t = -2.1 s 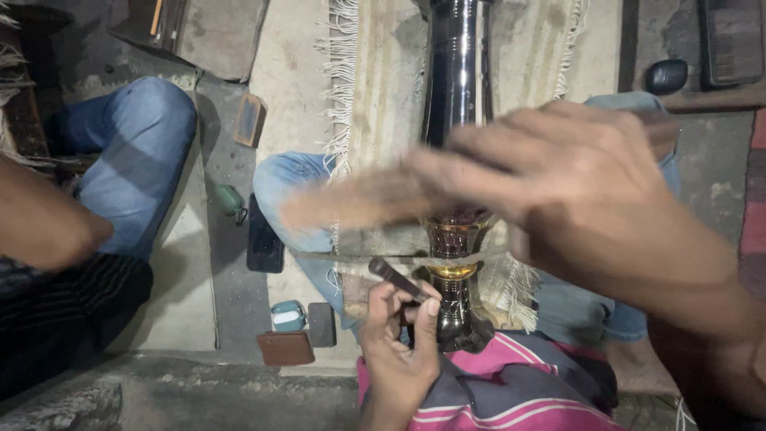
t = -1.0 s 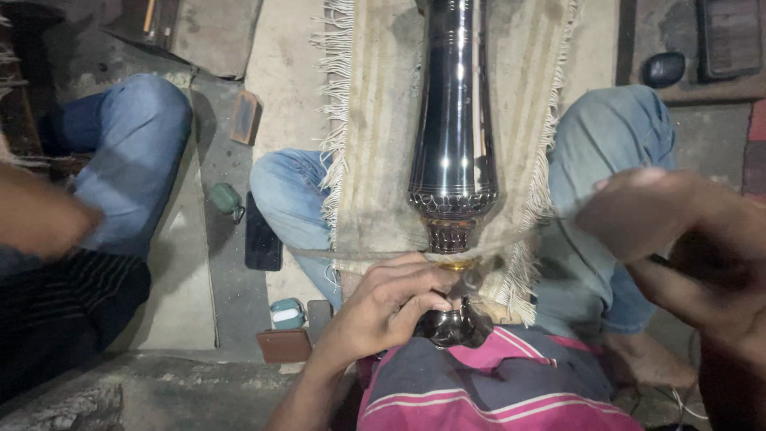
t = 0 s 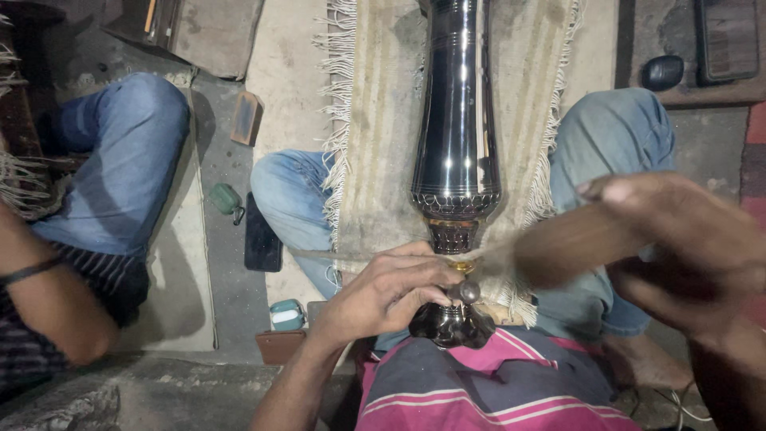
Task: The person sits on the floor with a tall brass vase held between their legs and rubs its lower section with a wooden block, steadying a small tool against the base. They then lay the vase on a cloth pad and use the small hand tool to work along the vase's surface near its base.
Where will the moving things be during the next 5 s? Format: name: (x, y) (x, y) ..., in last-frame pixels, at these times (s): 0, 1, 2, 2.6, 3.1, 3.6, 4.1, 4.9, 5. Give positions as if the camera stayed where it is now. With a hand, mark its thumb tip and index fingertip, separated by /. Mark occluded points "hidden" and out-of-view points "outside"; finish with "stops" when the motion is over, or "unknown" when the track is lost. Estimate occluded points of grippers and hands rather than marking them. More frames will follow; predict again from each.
wooden block mallet: (592, 237) (529, 211) (483, 178) (581, 222) (535, 202) (563, 200) (583, 203) (486, 189) (501, 204)
small metal chisel: (466, 292) (439, 277) (391, 274) (427, 263) (435, 260) (452, 259) (487, 262) (425, 263) (426, 271)
left hand: (442, 299)/(450, 281) (434, 290)/(443, 288) (421, 292)/(408, 282) (445, 279)/(431, 265) (444, 277)/(426, 255) (452, 276)/(444, 245) (457, 281)/(473, 254) (433, 285)/(433, 274) (436, 285)/(429, 273)
right hand: (604, 268)/(605, 186) (551, 210)/(494, 189) (489, 201)/(415, 156) (524, 269)/(567, 206) (601, 238)/(556, 193) (619, 239)/(581, 161) (602, 250)/(612, 205) (552, 199)/(494, 158) (536, 193)/(458, 177)

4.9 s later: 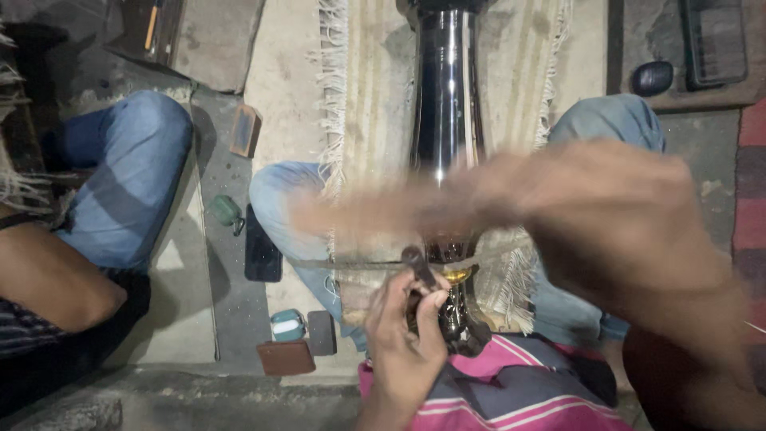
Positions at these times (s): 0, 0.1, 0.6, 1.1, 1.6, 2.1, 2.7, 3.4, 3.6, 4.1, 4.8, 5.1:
wooden block mallet: (479, 198) (494, 212) (468, 214) (505, 211) (546, 205) (547, 224) (483, 182) (606, 250) (627, 250) (601, 243) (593, 173) (517, 234)
small metal chisel: (423, 271) (424, 278) (418, 274) (438, 267) (452, 272) (450, 277) (409, 264) (360, 261) (365, 256) (384, 277) (438, 261) (437, 274)
left hand: (432, 293)/(431, 281) (434, 293)/(427, 281) (432, 287)/(413, 268) (441, 283)/(437, 268) (441, 291)/(450, 268) (437, 295)/(447, 279) (430, 286)/(427, 273) (387, 280)/(375, 262) (398, 268)/(377, 248) (405, 301)/(386, 253) (446, 283)/(431, 254) (443, 285)/(438, 265)
right hand: (544, 206)/(484, 168) (528, 201)/(451, 187) (510, 197)/(447, 177) (551, 217)/(478, 178) (609, 227)/(568, 171) (585, 246)/(554, 194) (507, 187)/(442, 170) (526, 274)/(559, 218) (495, 286)/(517, 256) (489, 275)/(517, 248) (560, 250)/(617, 173) (582, 252)/(543, 193)

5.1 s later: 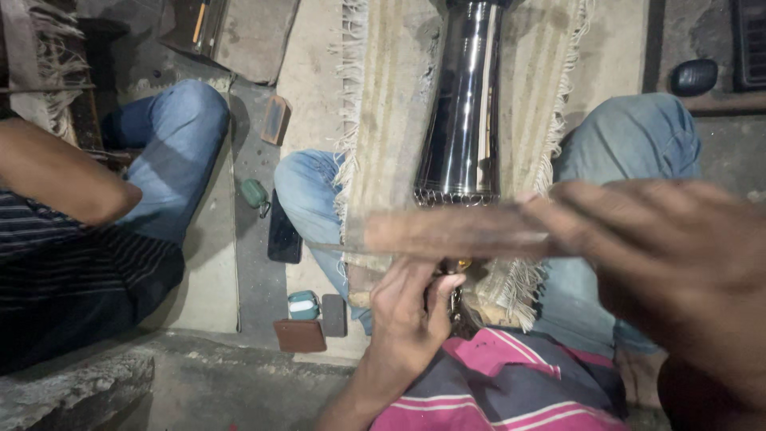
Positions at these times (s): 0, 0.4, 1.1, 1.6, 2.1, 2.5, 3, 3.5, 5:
wooden block mallet: (527, 231) (544, 223) (619, 228) (564, 197) (505, 219) (519, 228) (522, 214) (543, 222) (504, 214)
small metal chisel: (445, 266) (463, 264) (499, 261) (476, 256) (438, 276) (434, 274) (438, 272) (457, 267) (437, 272)
left hand: (452, 278)/(447, 257) (454, 282)/(459, 242) (464, 286)/(483, 253) (447, 288)/(460, 254) (443, 286)/(436, 269) (443, 279)/(435, 270) (448, 281)/(436, 270) (456, 283)/(456, 272) (444, 285)/(443, 275)
right hand: (596, 254)/(554, 190) (599, 234)/(560, 188) (617, 258)/(646, 196) (616, 257)/(576, 179) (577, 229)/(516, 169) (598, 270)/(530, 192) (590, 241)/(537, 170) (607, 244)/(565, 175) (533, 195)/(459, 167)

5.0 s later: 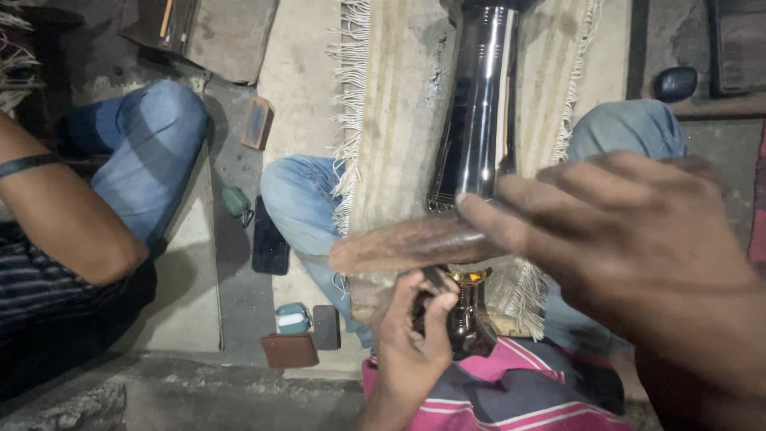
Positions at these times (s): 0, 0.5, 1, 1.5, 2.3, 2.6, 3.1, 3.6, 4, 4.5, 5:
wooden block mallet: (515, 224) (491, 200) (477, 180) (562, 205) (546, 234) (530, 178) (509, 192) (585, 202) (588, 223) (653, 229) (576, 269)
small metal chisel: (436, 280) (424, 264) (432, 260) (453, 269) (441, 264) (437, 262) (417, 264) (415, 270) (482, 277) (496, 282) (502, 295)
left hand: (443, 293)/(442, 283) (444, 287)/(422, 254) (449, 284)/(435, 258) (455, 287)/(453, 265) (446, 293)/(458, 276) (444, 288)/(445, 271) (442, 286)/(435, 277) (440, 295)/(431, 276) (468, 308)/(474, 265) (463, 309)/(484, 273) (452, 315)/(491, 283)
right hand: (541, 204)/(469, 177) (565, 213)/(489, 155) (547, 194)/(466, 162) (612, 242)/(571, 164) (603, 264)/(556, 195) (595, 232)/(534, 159) (539, 181)/(474, 166) (553, 251)/(568, 193) (559, 267)/(597, 218) (609, 284)/(642, 238) (600, 294)/(596, 248)

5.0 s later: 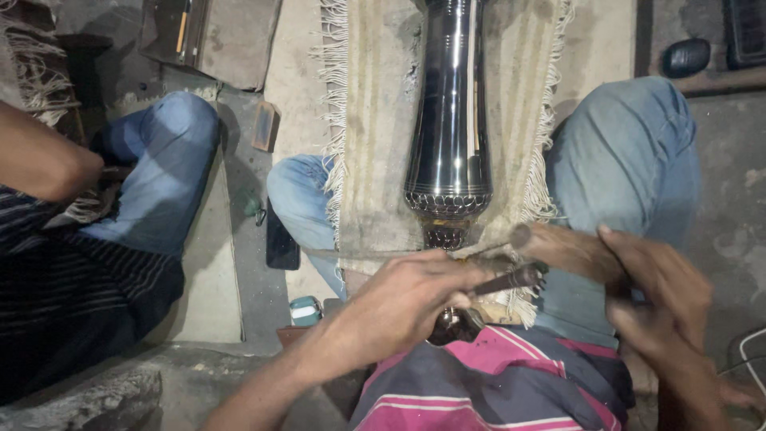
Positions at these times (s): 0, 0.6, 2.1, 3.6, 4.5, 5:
wooden block mallet: (586, 257) (682, 251) (505, 215) (590, 252) (653, 235) (647, 226)
small metal chisel: (500, 284) (503, 285) (421, 294) (483, 287) (492, 286) (487, 281)
left hand: (451, 305)/(489, 272) (468, 303)/(495, 275) (440, 302)/(422, 297) (454, 308)/(468, 280) (463, 304)/(482, 273) (459, 299)/(471, 273)
right hand: (614, 282)/(606, 235) (624, 273)/(649, 268) (492, 214)/(441, 187) (623, 270)/(630, 227) (646, 278)/(662, 204) (615, 256)/(638, 184)

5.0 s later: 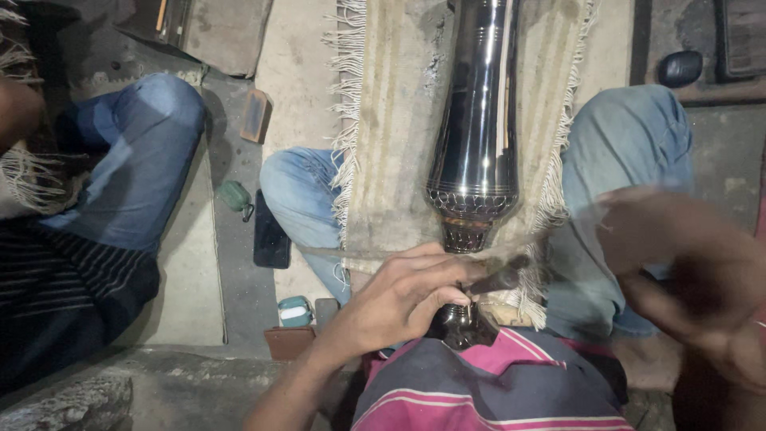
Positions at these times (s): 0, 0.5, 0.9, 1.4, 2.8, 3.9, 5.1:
wooden block mallet: (646, 230) (537, 208) (519, 201) (558, 202) (586, 268) (663, 229) (506, 187)
small metal chisel: (491, 283) (438, 267) (417, 275) (454, 265) (465, 294) (474, 288) (402, 268)
left hand: (462, 300)/(474, 273) (443, 289)/(444, 272) (439, 293)/(426, 283) (452, 295)/(451, 276) (447, 306)/(460, 303) (451, 295)/(459, 281) (430, 284)/(416, 272)
right hand: (613, 259)/(640, 189) (598, 244)/(523, 175) (521, 213)/(456, 185) (616, 255)/(557, 164) (638, 314)/(606, 233) (598, 275)/(621, 197) (536, 206)/(459, 173)

